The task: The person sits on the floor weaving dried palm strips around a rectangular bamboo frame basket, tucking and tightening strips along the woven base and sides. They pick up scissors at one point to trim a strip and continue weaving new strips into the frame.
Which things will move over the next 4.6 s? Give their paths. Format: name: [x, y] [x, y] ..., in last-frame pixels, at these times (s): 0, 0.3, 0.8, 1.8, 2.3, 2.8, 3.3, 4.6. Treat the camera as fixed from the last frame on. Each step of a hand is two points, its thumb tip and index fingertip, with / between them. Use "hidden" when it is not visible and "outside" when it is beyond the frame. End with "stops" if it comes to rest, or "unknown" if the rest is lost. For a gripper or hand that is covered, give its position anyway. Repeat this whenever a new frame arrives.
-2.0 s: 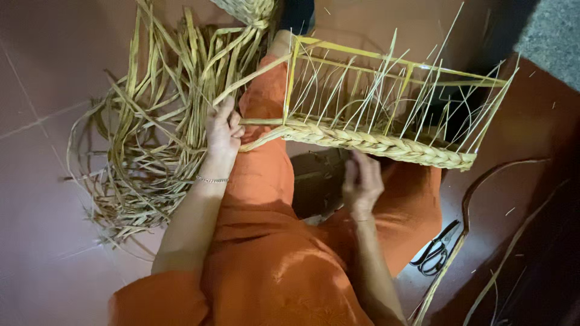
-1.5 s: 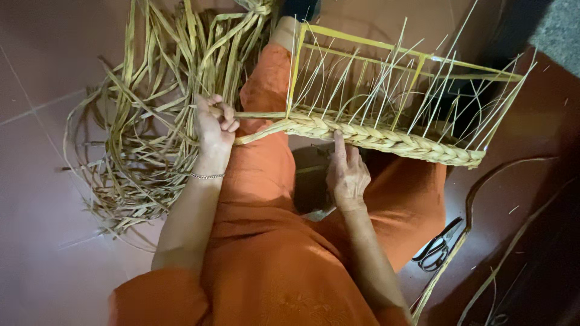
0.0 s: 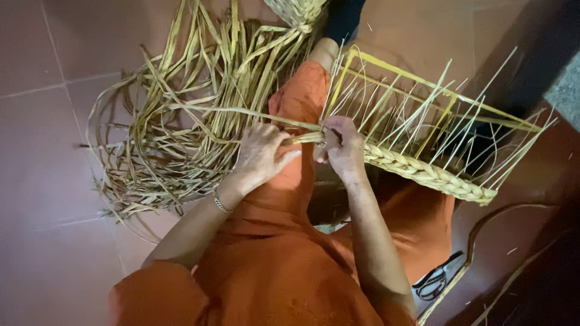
partly woven basket with yellow frame: [426, 131] [428, 131] [426, 129] [443, 65] [427, 117] [428, 128] [407, 113] [407, 117]
left hand: [296, 151]/[286, 140] [291, 127]/[283, 135] [293, 111]/[293, 101] [346, 57]/[336, 31] [335, 129]/[331, 107] [386, 203]/[414, 194] [414, 175]/[425, 167] [365, 159]/[364, 156]
right hand: [327, 132]/[327, 123] [328, 129]/[331, 124] [321, 122]/[327, 121] [528, 130]/[547, 146] [460, 191]/[469, 182] [448, 200]/[463, 193] [440, 195]/[450, 190] [438, 184]/[445, 188]

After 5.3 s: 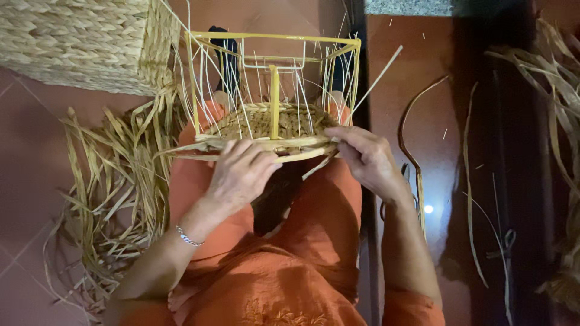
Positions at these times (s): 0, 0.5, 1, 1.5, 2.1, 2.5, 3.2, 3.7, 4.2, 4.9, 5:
partly woven basket with yellow frame: [272, 100] [274, 98] [276, 94] [277, 97] [277, 100] [264, 96] [250, 92] [269, 94] [279, 97] stops
long curved dried palm strip: [418, 168] [418, 168] [418, 168] [418, 168] [418, 168] [418, 168] [408, 172] [417, 137] [339, 125] [203, 191] [223, 180]
left hand: [278, 166]/[272, 159] [288, 169]/[288, 161] [308, 125]/[310, 121] [323, 163]/[325, 158] [266, 142]/[272, 134] [210, 139]/[207, 136] [184, 127]/[176, 128] [269, 179]/[262, 161] [241, 207]/[246, 197] [269, 195]/[261, 181] [292, 191]/[286, 174]
right hand: [340, 147]/[328, 129] [329, 146]/[334, 134] [337, 139]/[340, 126] [329, 135]/[329, 130] [324, 134]/[330, 132] [319, 142]/[325, 133] [413, 244]/[419, 247] [426, 209]/[427, 205] [306, 235]/[298, 222] [295, 183]/[297, 180] [302, 179]/[304, 175]

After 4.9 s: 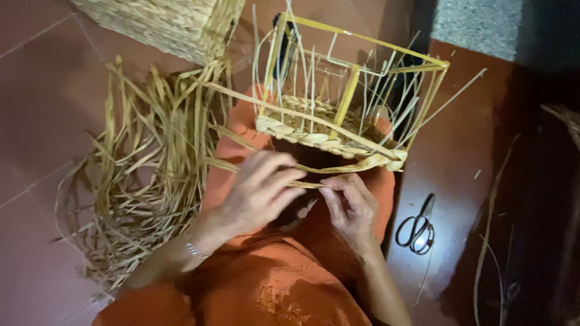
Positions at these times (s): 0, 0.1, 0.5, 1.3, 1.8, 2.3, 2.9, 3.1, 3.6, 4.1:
long curved dried palm strip: [240, 169] [261, 165] [279, 137] [287, 139] [292, 135] [324, 135] [278, 133] [273, 138] [308, 148] [300, 155]
left hand: [298, 190]/[295, 175] [321, 192]/[320, 174] [342, 149]/[342, 142] [360, 155]/[361, 151] [311, 180]/[314, 167] [323, 135]/[325, 121] [349, 125]/[341, 126] [340, 127]/[339, 132] [315, 137]/[318, 118] [284, 148]/[283, 146]
right hand: [325, 185]/[329, 182] [334, 183]/[338, 180] [380, 150]/[384, 139] [376, 154]/[381, 152] [373, 149]/[368, 130] [364, 153]/[364, 140] [369, 149]/[371, 143] [368, 143]/[372, 138] [356, 148]/[356, 138] [363, 140]/[364, 141]

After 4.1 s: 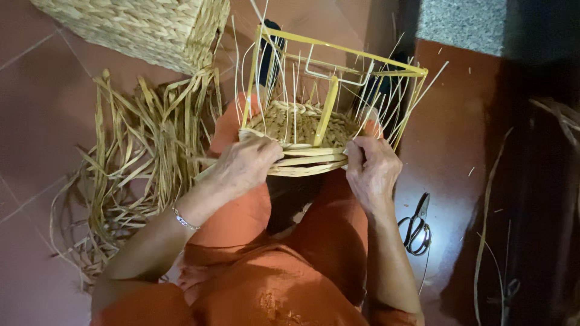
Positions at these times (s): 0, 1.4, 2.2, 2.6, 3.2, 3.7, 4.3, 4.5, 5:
partly woven basket with yellow frame: [326, 107] [322, 104] [303, 93] [309, 95] [328, 105] stops
thin dried palm strip: [485, 222] [485, 222] [471, 214] [479, 207] [443, 164] [215, 154] [250, 154] [250, 153] [250, 162]
left hand: [275, 154]/[274, 153] [279, 158]/[274, 145] [249, 145]/[248, 140] [260, 149]/[259, 142] [308, 278]/[312, 273] [316, 189]/[317, 168] [341, 145]/[340, 140] [344, 150]/[340, 147] [345, 156]/[343, 155]
right hand: [353, 143]/[355, 144] [413, 173]/[417, 171] [450, 292]/[479, 292] [458, 284]/[471, 283] [338, 202]/[319, 184] [328, 179]/[331, 172] [359, 155]/[362, 153] [356, 164]/[358, 163] [356, 165]/[361, 164]

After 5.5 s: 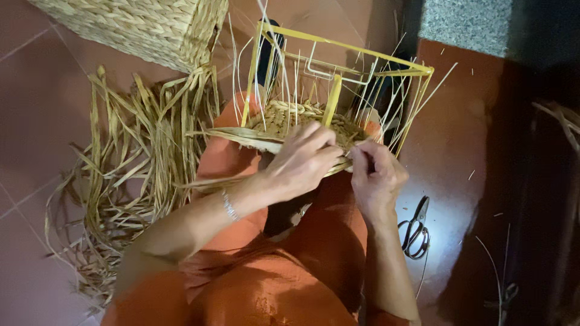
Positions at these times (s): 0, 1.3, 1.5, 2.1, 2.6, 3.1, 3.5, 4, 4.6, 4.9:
partly woven basket with yellow frame: [330, 105] [331, 107] [331, 106] [328, 107] [329, 104] [329, 105] [328, 107] [332, 107] [340, 113] [344, 108]
thin dried palm strip: [236, 181] [327, 61] [330, 55] [325, 58] [338, 42] [376, 22] [384, 44] [254, 69] [141, 120] [140, 116]
left hand: [330, 164]/[332, 158] [320, 122]/[326, 117] [323, 122]/[327, 116] [308, 124]/[315, 110] [309, 127]/[310, 122] [313, 140]/[314, 114] [282, 124]/[284, 127] [245, 127]/[256, 139] [135, 104]/[132, 104] [200, 139]/[204, 147]
right hand: [355, 147]/[361, 144] [350, 136]/[357, 123] [342, 138]/[337, 126] [340, 138]/[346, 113] [338, 108]/[350, 95] [343, 130]/[348, 115] [326, 151]/[327, 143] [408, 154]/[416, 145] [408, 164]/[412, 156] [366, 149]/[369, 149]

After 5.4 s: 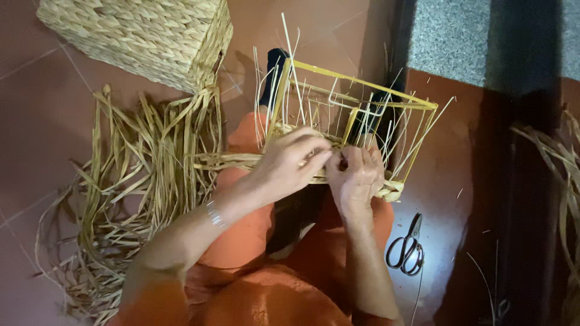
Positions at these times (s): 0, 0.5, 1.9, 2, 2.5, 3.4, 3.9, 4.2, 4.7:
partly woven basket with yellow frame: [344, 131] [340, 131] [338, 136] [336, 135] [327, 139] stops
left hand: [323, 155]/[322, 151] [350, 124]/[350, 129] [321, 77]/[318, 76] [319, 76]/[320, 78] [342, 74]/[338, 73] [345, 91]/[349, 98] [372, 101]/[372, 102] [374, 103]/[377, 104] [397, 105]/[391, 112]
right hand: [341, 151]/[345, 157] [335, 151]/[342, 149] [335, 154]/[342, 155] [334, 154]/[341, 155] [326, 155]/[334, 156] [320, 157]/[327, 160] stops

